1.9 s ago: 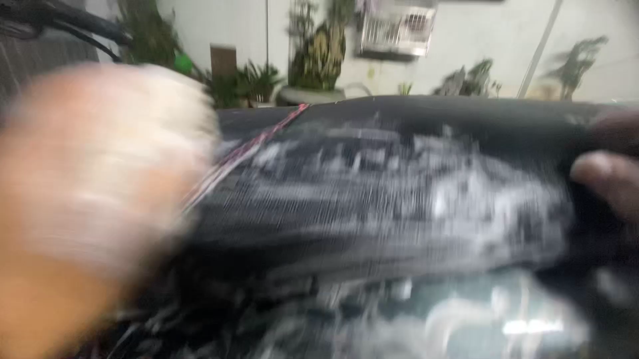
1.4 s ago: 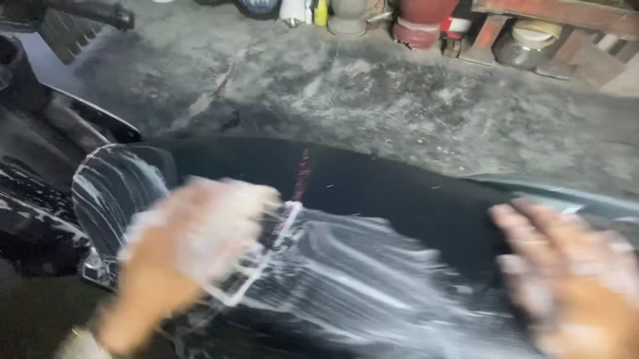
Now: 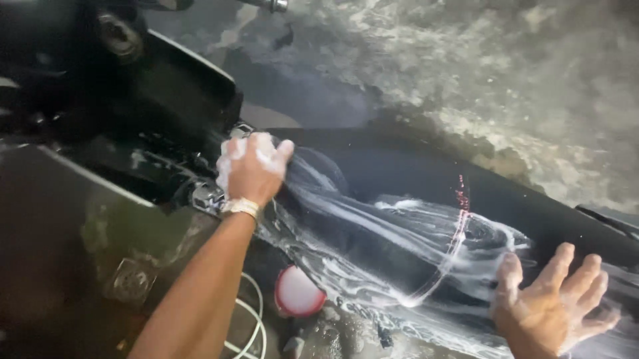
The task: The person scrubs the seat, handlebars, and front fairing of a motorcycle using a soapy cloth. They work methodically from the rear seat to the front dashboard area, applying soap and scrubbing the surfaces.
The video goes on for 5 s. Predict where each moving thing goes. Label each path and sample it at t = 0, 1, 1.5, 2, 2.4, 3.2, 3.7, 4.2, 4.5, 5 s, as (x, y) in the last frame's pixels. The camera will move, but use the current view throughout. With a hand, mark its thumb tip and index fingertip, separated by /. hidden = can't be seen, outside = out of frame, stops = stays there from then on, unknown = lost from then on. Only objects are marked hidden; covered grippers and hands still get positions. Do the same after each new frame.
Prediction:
soapy white cloth: (245, 160) (451, 186) (294, 165) (290, 184) (326, 242) (338, 156) (272, 148) (263, 178) (291, 196) (278, 197)
left hand: (287, 145)/(265, 149) (456, 180)/(446, 188) (317, 170)/(304, 150) (313, 194)/(289, 175) (348, 238)/(315, 213) (372, 172)/(355, 146) (310, 145)/(306, 146) (289, 175)/(268, 161) (297, 182)/(288, 177) (283, 185)/(263, 176)
right hand: (510, 256)/(572, 249) (533, 299)/(584, 287) (521, 291)/(559, 283) (524, 283)/(572, 276) (525, 295)/(521, 289) (510, 284)/(560, 283) (510, 281)/(528, 282) (517, 282)/(566, 284) (516, 282)/(565, 285) (515, 289)/(570, 289)

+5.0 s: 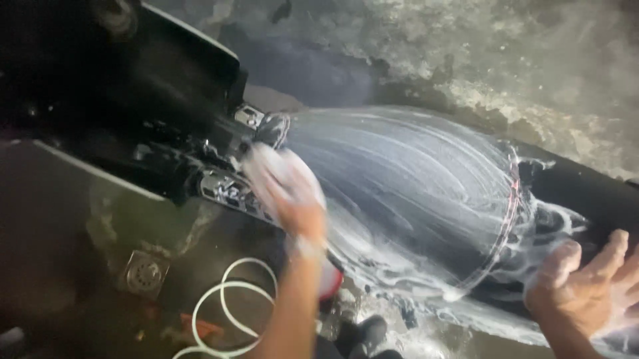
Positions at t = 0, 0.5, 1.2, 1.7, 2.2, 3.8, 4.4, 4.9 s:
soapy white cloth: (284, 182) (336, 203) (358, 155) (485, 230) outside outside outside outside
left hand: (287, 168)/(263, 161) (345, 202)/(320, 180) (365, 177)/(376, 153) (550, 263)/(527, 222) (518, 262)/(502, 207) (530, 299)/(465, 200) (543, 303)/(470, 204) (547, 305)/(478, 204)
right hand: (565, 243)/(618, 233) (563, 245)/(613, 233) (571, 244)/(615, 229) (580, 245)/(621, 232) (626, 332)/outside outside outside outside

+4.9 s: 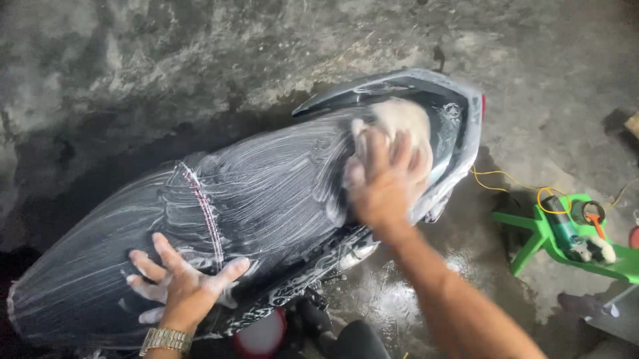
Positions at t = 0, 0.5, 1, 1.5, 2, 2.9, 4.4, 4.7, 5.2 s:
soapy white cloth: (393, 138) (330, 151) (313, 172) (327, 175) (369, 203) (367, 88) (507, 135) (468, 101) (412, 110)
left hand: (251, 267)/(156, 242) (245, 273)/(163, 238) (240, 270)/(160, 236) (247, 285)/(166, 238) (247, 277)/(169, 235) (358, 227)/(302, 166) (425, 162)/(385, 104) (416, 177)/(373, 111) (410, 193)/(369, 116)
right hand: (347, 179)/(350, 135) (289, 202)/(295, 165) (294, 232)/(287, 162) (311, 219)/(315, 167) (351, 223)/(371, 185) (346, 108)/(337, 84) (486, 151)/(493, 117) (477, 83)/(469, 60) (384, 129)/(400, 92)

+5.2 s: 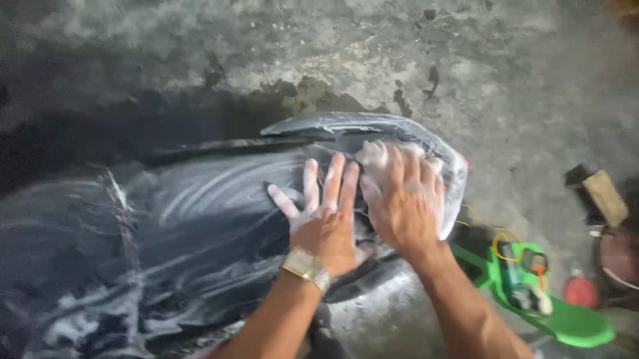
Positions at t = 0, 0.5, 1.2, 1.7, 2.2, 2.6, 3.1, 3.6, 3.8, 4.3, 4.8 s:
soapy white cloth: (397, 168) (403, 184) (448, 153) (363, 119) (472, 243) (399, 177) (380, 205) (335, 212) (251, 173) (133, 168) (270, 245)
left hand: (377, 251)/(350, 164) (355, 261)/(346, 164) (353, 263)/(347, 158) (368, 264)/(352, 159) (351, 198)/(341, 172) (397, 189)/(378, 159) (409, 205)/(404, 164) (384, 231)/(376, 175) (289, 158)/(258, 142) (184, 157)/(181, 140) (320, 245)/(309, 218)
right hand: (362, 181)/(389, 143) (373, 212)/(399, 163) (424, 175)/(418, 151) (353, 133)/(336, 109) (449, 261)/(442, 228) (353, 222)/(357, 171) (362, 245)/(370, 191) (390, 191)/(394, 165) (378, 178)/(387, 157) (388, 172)/(387, 156) (393, 178)/(390, 160)

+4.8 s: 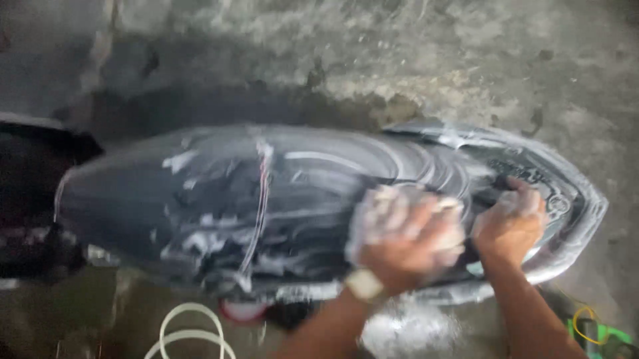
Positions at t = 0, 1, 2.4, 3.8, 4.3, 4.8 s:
soapy white cloth: (404, 224) (209, 241) (112, 253) (88, 189) (172, 158) (76, 167)
left hand: (455, 236)/(450, 208) (251, 237)/(206, 225) (133, 232)/(101, 231) (92, 195)/(78, 182) (190, 158)/(200, 150) (100, 155)/(110, 161)
right hand: (514, 203)/(512, 185) (339, 205)/(353, 167) (325, 200)/(341, 159) (222, 228)/(240, 179) (225, 229)/(240, 178) (220, 230)/(236, 179)

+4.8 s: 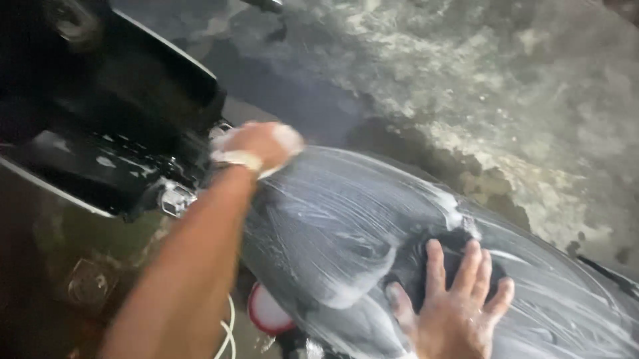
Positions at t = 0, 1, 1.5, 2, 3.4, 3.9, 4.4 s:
soapy white cloth: (265, 145) (285, 244) (228, 202) (276, 259) (257, 266) (249, 239) (254, 219)
left hand: (299, 146)/(291, 148) (307, 243)/(267, 225) (253, 198)/(218, 188) (295, 246)/(255, 226) (270, 245)/(233, 234) (273, 236)/(238, 219) (284, 218)/(248, 200)

